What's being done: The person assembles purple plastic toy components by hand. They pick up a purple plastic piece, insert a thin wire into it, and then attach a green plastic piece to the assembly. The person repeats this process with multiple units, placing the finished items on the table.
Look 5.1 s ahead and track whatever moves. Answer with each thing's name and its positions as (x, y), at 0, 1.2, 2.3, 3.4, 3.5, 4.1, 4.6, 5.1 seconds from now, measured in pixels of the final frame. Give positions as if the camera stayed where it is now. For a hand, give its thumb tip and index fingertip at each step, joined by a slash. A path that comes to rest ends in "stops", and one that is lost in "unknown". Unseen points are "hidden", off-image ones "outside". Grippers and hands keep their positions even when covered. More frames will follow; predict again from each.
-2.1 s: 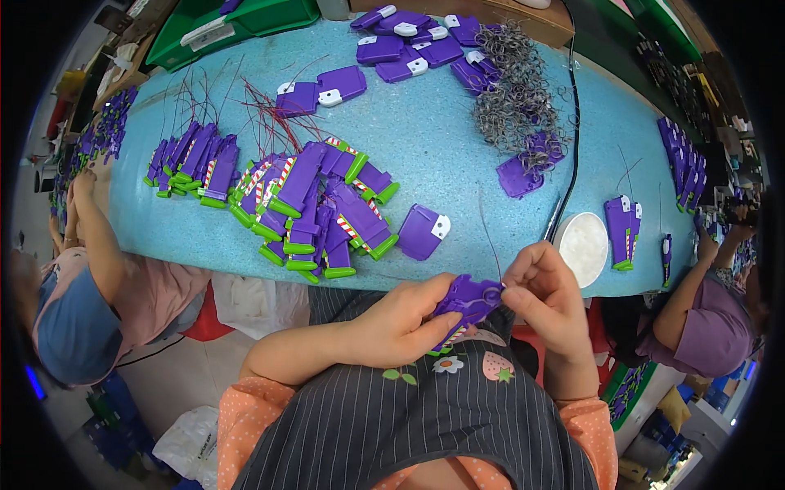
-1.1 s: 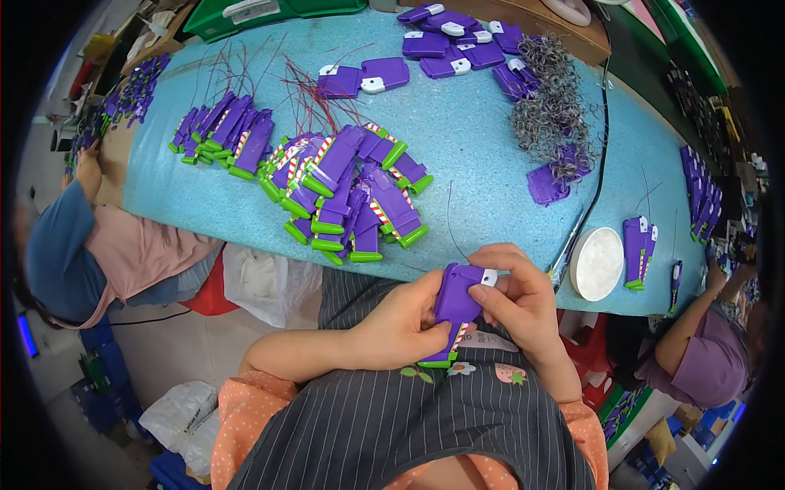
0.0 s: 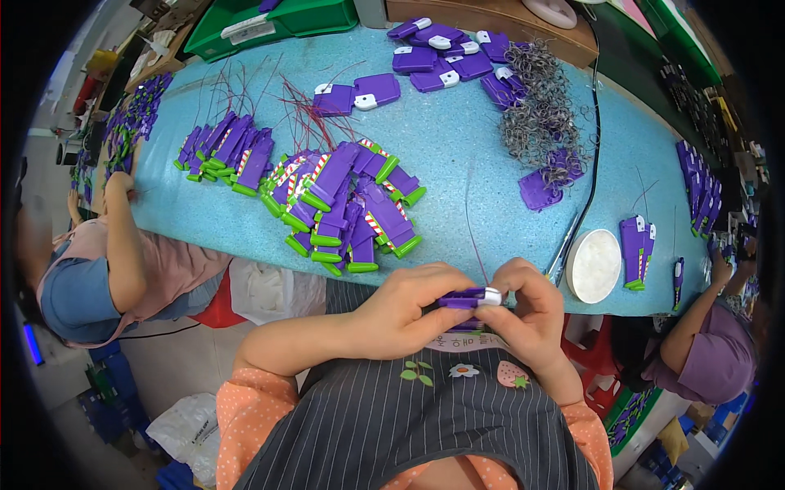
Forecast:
purple housing with green-tipped wing: (461, 312) (657, 271) (642, 258) stops
purple cover with white corner: (470, 298) (675, 248) (646, 238) stops
purple housing base: hidden hidden (465, 259) (363, 261) (354, 243) (430, 250) (423, 246) (442, 274)
purple cover with white corner: hidden hidden (474, 258) (462, 235) stops
green-tipped purple wing with wire: hidden hidden (384, 213) (388, 227) (416, 253) (421, 297) (419, 290) (444, 306)
bunch of purple and white housings: (435, 53) (441, 55) (448, 96) stops
left hand: (464, 312)/(473, 292) (443, 43)/(437, 3) (439, 268)/(445, 237) (353, 257)/(369, 245) (347, 245)/(365, 234) (427, 257)/(449, 242) (421, 261)/(440, 235) (439, 293)/(453, 268)
right hand: (474, 314)/(489, 289) (671, 271)/(676, 258) (446, 299)/(479, 220) (423, 261)/(402, 235) (460, 273)/(453, 249) (508, 254)/(490, 228) (476, 260)/(476, 240) (478, 272)/(484, 258)

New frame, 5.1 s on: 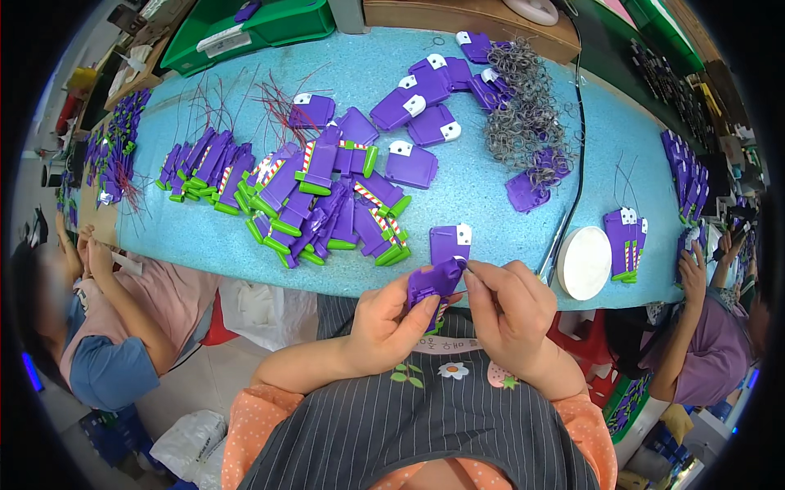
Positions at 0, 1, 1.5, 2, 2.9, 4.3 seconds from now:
purple housing base: (434, 283) (440, 270) (420, 256) (417, 263) (447, 222) (440, 239)
green-tipped purple wing with wire: (438, 316) (445, 311) (432, 300) (427, 311) (446, 281) (442, 284)
metal torsion spring: hidden hidden hidden (535, 184) (489, 244) (501, 240)
left hand: (432, 303)/(445, 276) (439, 292)/(445, 263) (424, 277)/(436, 245) (415, 284)/(425, 248) (449, 237)/(459, 215) (441, 251)/(456, 231)
right hand: (470, 279)/(476, 266) (459, 281)/(454, 265) (576, 202)/(576, 187) (550, 198)/(556, 196) (501, 272)/(506, 257) (511, 251)/(511, 239)

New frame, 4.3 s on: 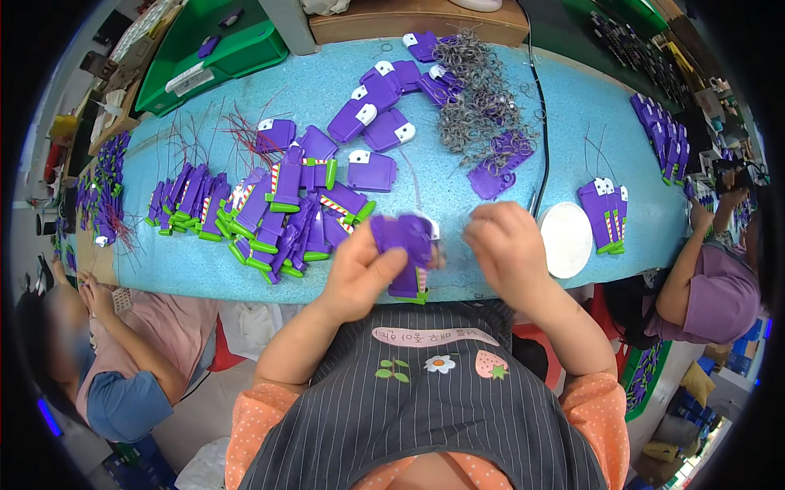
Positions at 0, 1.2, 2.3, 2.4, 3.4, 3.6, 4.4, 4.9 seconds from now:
purple housing base: (402, 236) (415, 187) (435, 273) (435, 273) (393, 293) (402, 298) (416, 295) (428, 295)
purple cover with white corner: (414, 238) (414, 238) (414, 238) (414, 238) (472, 272) (433, 307) (434, 305) (446, 299)
green-tipped purple wing with wire: (408, 279) (423, 243) (445, 322) (445, 322) (414, 349) (424, 356) (429, 351) (453, 326)
metal torsion spring: (467, 229) (579, 226) (468, 274) (468, 275) (417, 280) hidden hidden hidden
left hand: (404, 248)/(417, 226) (417, 196)/(428, 184) (434, 298)/(452, 266) (433, 298)/(451, 266) (405, 327)/(414, 286) (423, 333)/(433, 289) (423, 322)/(428, 299) (437, 311)/(438, 291)
right hand: (480, 238)/(477, 226) (586, 240)/(586, 237) (481, 282)/(479, 276) (480, 282)/(479, 277) (476, 278)/(486, 263) (448, 307)/(437, 283) (448, 302)/(454, 283) (448, 312)/(460, 279)

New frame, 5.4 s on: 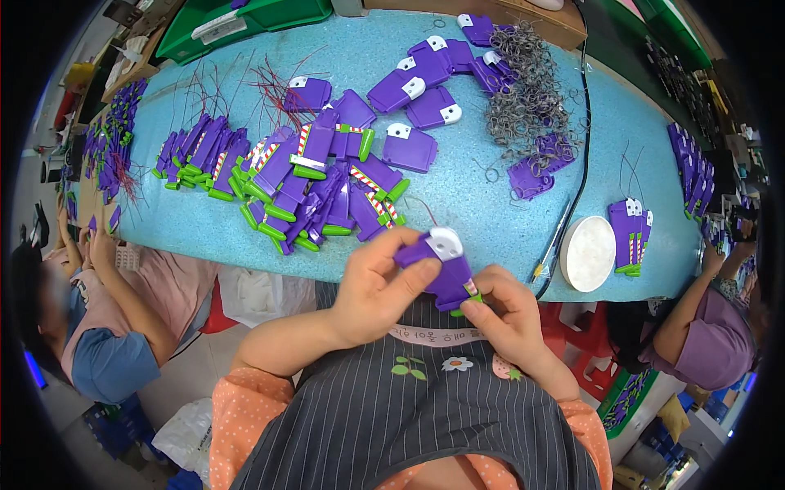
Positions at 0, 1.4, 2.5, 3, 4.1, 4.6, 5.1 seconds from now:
purple housing base: (423, 254) (666, 232) hidden hidden hidden hidden hidden
purple cover with white corner: (437, 255) (657, 229) stops
green-tipped purple wing with wire: (456, 290) (649, 254) stops
purple housing base: hidden (504, 279) (383, 257) (426, 258) (434, 275) (450, 309) (428, 259)
purple cover with white corner: (396, 91) (500, 272) hidden (474, 225) stops
green-tipped purple wing with wire: (380, 176) (380, 176) (419, 225) (411, 313) (432, 311) (423, 341) (428, 301)
left hand: (438, 271)/(440, 256) (478, 265)/(510, 252) (374, 257)/(389, 237) (421, 266)/(438, 248) (433, 293)/(440, 265) (436, 323)/(455, 299) (425, 283)/(426, 254)
right hand: (464, 305)/(465, 299) (482, 311)/(529, 234) (460, 244)/(449, 219) (493, 274)/(475, 249) (466, 275)/(473, 274) (501, 188)/(501, 175) (448, 270)/(436, 248)

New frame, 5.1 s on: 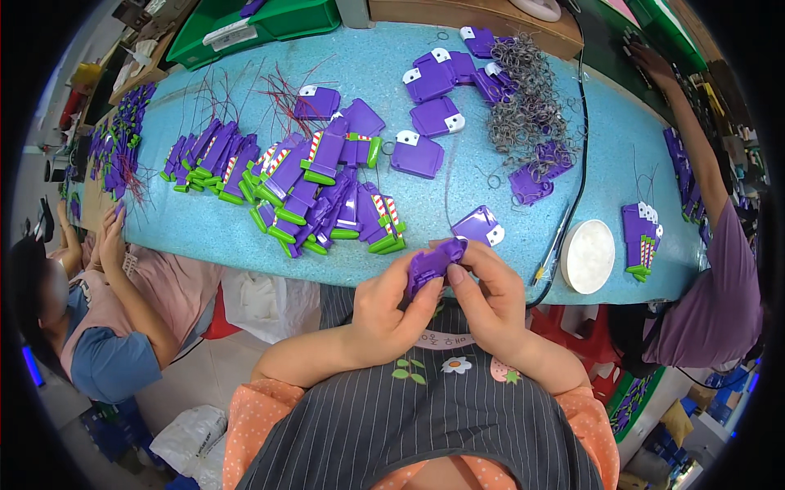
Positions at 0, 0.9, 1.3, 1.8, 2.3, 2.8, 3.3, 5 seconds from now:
purple housing base: (435, 262) (428, 262) (452, 264) (442, 261) (498, 265) (479, 288) (438, 290) (443, 264)
purple cover with white corner: (477, 228) (477, 228) (477, 228) (477, 228) (477, 228) (477, 228) (473, 236) (455, 267)
green-tipped purple wing with wire: (435, 301) (437, 304) (457, 306) (447, 302) (480, 315) (463, 326) (431, 344) (465, 299)
metal torsion spring: hidden hidden hidden (587, 238) (531, 267) (505, 292) (451, 278) hidden
left hand: (432, 286)/(433, 257) (425, 280)/(434, 250) (441, 283)/(453, 253) (431, 282)/(444, 254) (478, 290)/(494, 254) (470, 315)/(485, 293) (435, 317)/(445, 280) (447, 282)/(451, 262)
right hand: (454, 272)/(443, 251) (538, 224)/(537, 211) (531, 221)/(527, 205) (599, 246)/(602, 244) (541, 279)/(542, 274) (521, 293)/(529, 281) (472, 248)/(494, 222) (471, 309)/(480, 289)

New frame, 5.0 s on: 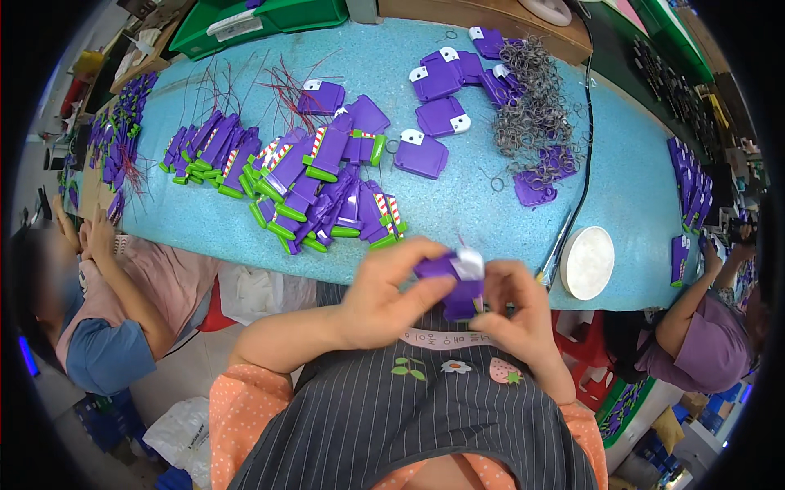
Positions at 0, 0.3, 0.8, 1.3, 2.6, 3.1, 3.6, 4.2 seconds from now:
purple housing base: (444, 267) (450, 279) (475, 283) (648, 236) (638, 241) stops
purple cover with white corner: (455, 269) (457, 279) (479, 286) (650, 235) (639, 241) stops
green-tipped purple wing with wire: (464, 301) (470, 310) (481, 316) (642, 267) (630, 272) stops
purple housing base: hidden hidden hidden hidden (331, 222) (371, 235) (412, 265) (419, 256)
purple cover with white corner: (421, 154) (421, 154) (421, 154) (442, 149) (450, 247) stops
green-tipped purple wing with wire: hidden hidden hidden hidden (381, 221) (465, 225) (396, 315) (424, 303)
left hand: (446, 283)/(451, 263) (450, 288)/(453, 271) (468, 300)/(469, 272) (411, 172)/(431, 151) (318, 221)/(336, 208) (360, 241)/(378, 224) (405, 270)/(422, 265) (415, 275)/(431, 241)
right hand: (469, 310)/(479, 291) (464, 324)/(468, 320) (474, 307)/(477, 296) (652, 245)/(652, 241) (393, 265)/(389, 229) (452, 290)/(472, 252) (469, 260)/(459, 244) (465, 262)/(469, 246)

